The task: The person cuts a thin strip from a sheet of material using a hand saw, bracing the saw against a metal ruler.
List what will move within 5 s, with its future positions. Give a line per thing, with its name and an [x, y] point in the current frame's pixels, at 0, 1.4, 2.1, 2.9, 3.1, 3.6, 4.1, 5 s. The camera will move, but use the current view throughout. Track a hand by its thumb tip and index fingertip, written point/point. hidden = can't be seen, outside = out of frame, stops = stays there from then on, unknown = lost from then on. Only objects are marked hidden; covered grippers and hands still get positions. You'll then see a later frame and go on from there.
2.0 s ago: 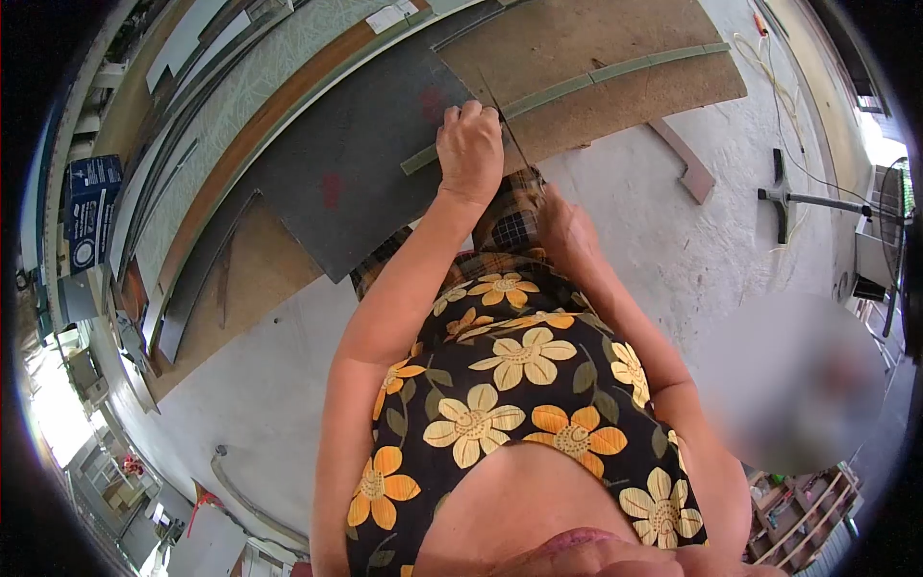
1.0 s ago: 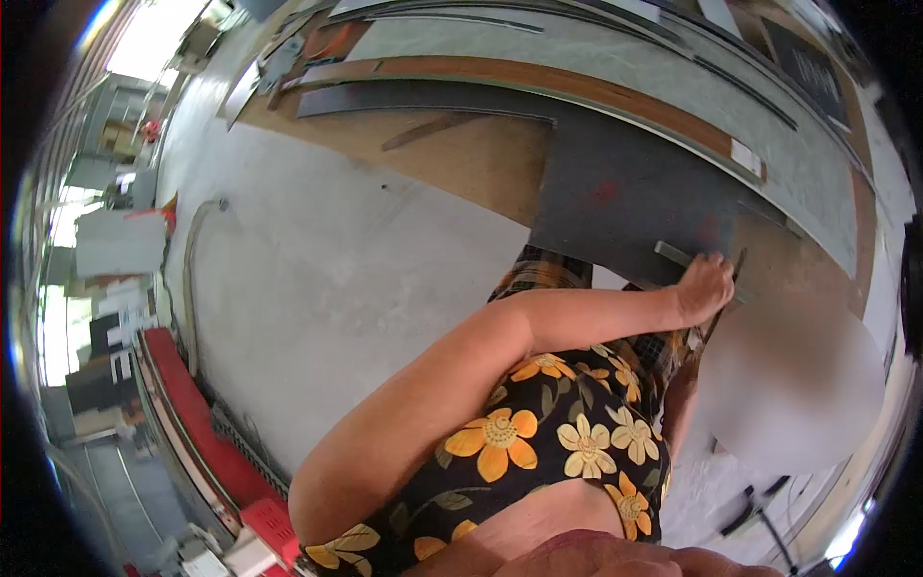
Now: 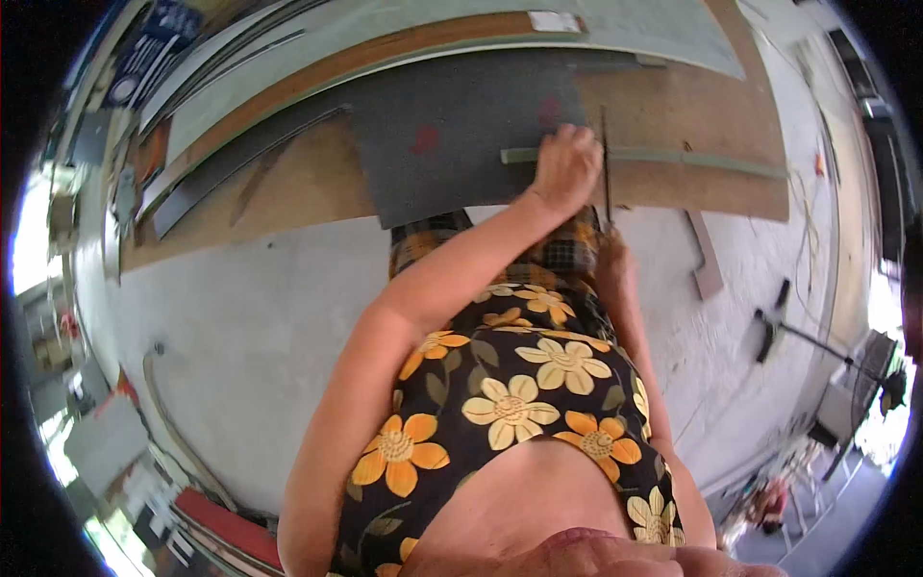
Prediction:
hand saw: [607, 195] [621, 169] [620, 132] [635, 173] [613, 144] [609, 153] [603, 157] [602, 159]
right hand: [599, 242]/[600, 237] [614, 214]/[612, 207] [612, 175]/[612, 170] [628, 208]/[629, 206] [603, 180]/[604, 180] [609, 196]/[602, 189] [599, 207]/[606, 194] [603, 201]/[603, 192]

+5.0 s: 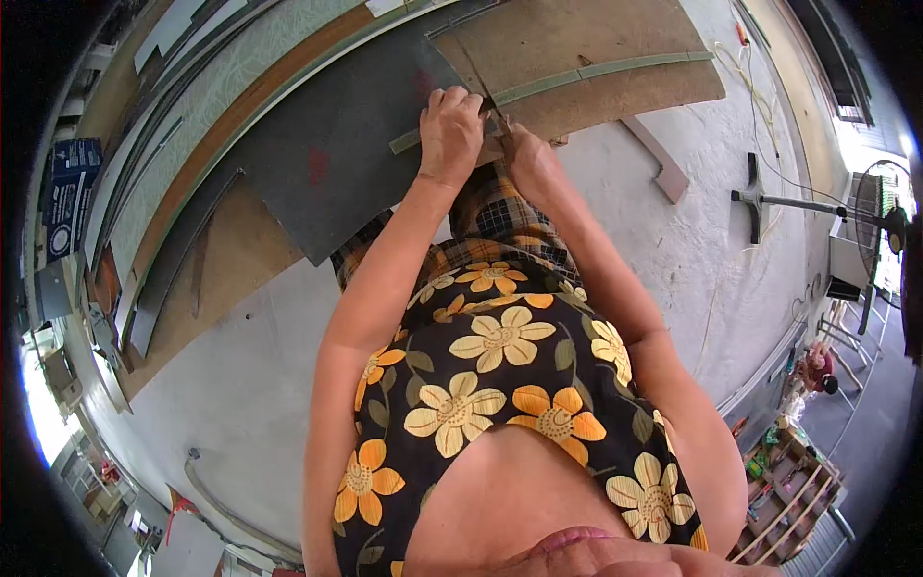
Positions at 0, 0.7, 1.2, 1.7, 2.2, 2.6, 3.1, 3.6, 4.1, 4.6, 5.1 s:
hand saw: [495, 108] [511, 137] [511, 139] [510, 144] [509, 142] [509, 142] [509, 138] [515, 138] [518, 143] [505, 118] [505, 118]
left hand: [479, 115]/[476, 100] [477, 113]/[476, 100] [476, 114]/[477, 96] [477, 113]/[473, 97] [479, 116]/[475, 100] [476, 116]/[473, 100] [478, 117]/[475, 100] [461, 125]/[455, 109] stops
right hand: [512, 148]/[511, 140] [525, 184]/[528, 185] [522, 187]/[523, 183] [522, 188]/[524, 186] [527, 187]/[527, 185] [531, 195]/[530, 192] [529, 193]/[532, 192] [535, 184]/[533, 178] [537, 189]/[532, 182] [526, 173]/[525, 163] [526, 173]/[528, 162]

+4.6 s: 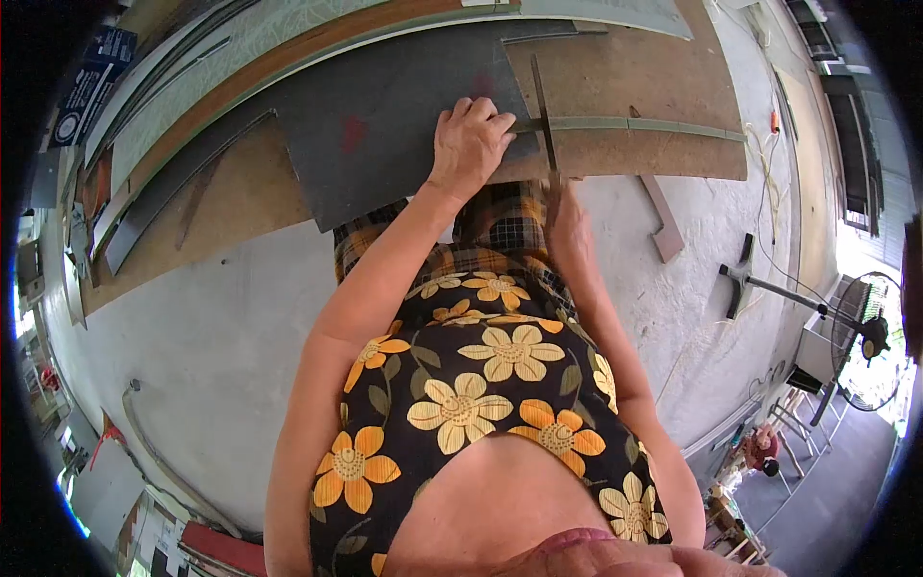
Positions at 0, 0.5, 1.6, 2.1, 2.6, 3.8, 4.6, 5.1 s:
hand saw: [549, 144] [550, 144] [549, 166] [547, 167] [546, 162] [552, 149] [550, 150] [543, 123]
right hand: [554, 201]/[555, 192] [553, 202]/[558, 191] [556, 216]/[558, 211] [552, 222]/[558, 217] [553, 213]/[555, 206] [557, 200]/[564, 199] [551, 203]/[562, 198] [554, 175]/[557, 170]

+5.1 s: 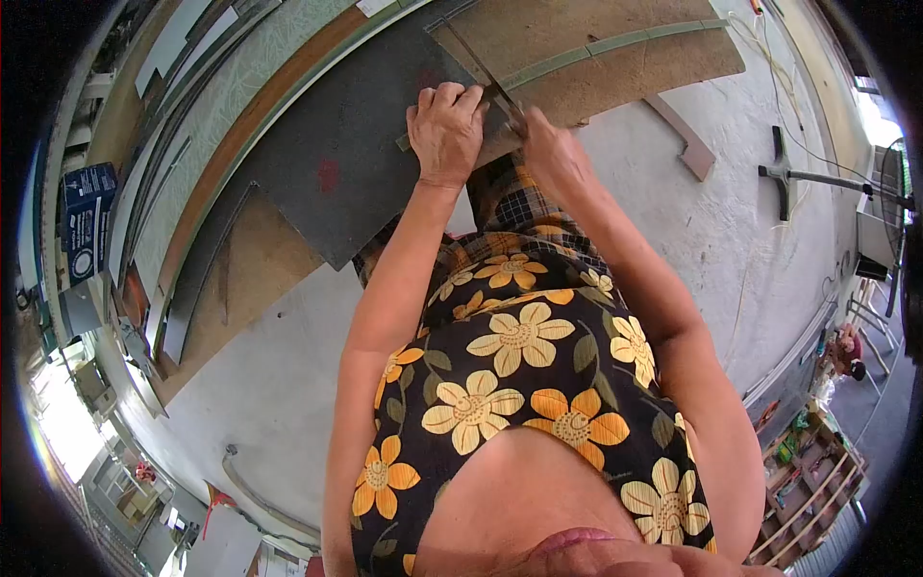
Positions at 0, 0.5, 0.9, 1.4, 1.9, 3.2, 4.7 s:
hand saw: [499, 89] [505, 97] [491, 79] [495, 84] [507, 100] [521, 121] [520, 111]
right hand: [531, 137]/[534, 130] [533, 144]/[537, 134] [522, 128]/[525, 116] [522, 127]/[525, 120] [535, 146]/[536, 138] [552, 171]/[558, 167] [545, 163]/[548, 152]

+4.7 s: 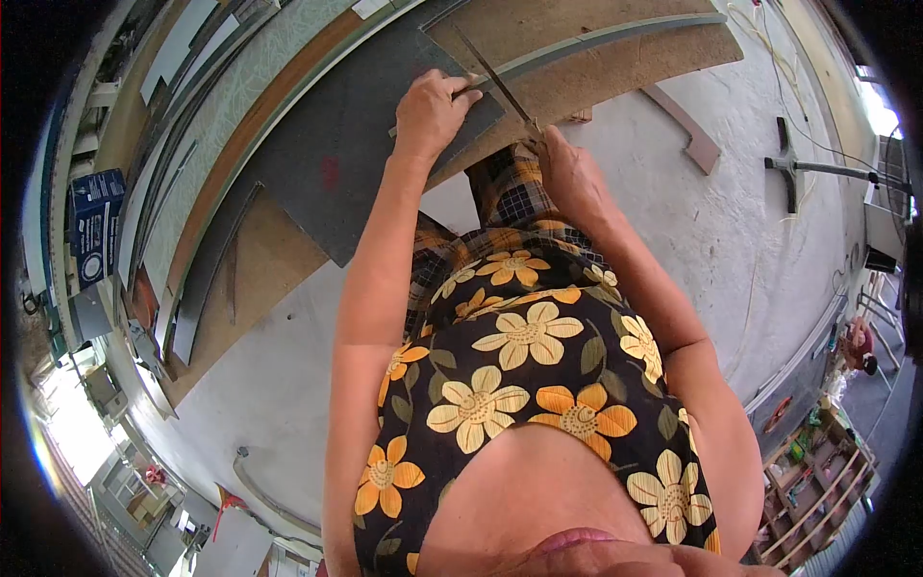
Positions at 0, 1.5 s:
hand saw: [516, 105] [503, 89]
right hand: [544, 156]/[546, 144] [531, 131]/[532, 122]

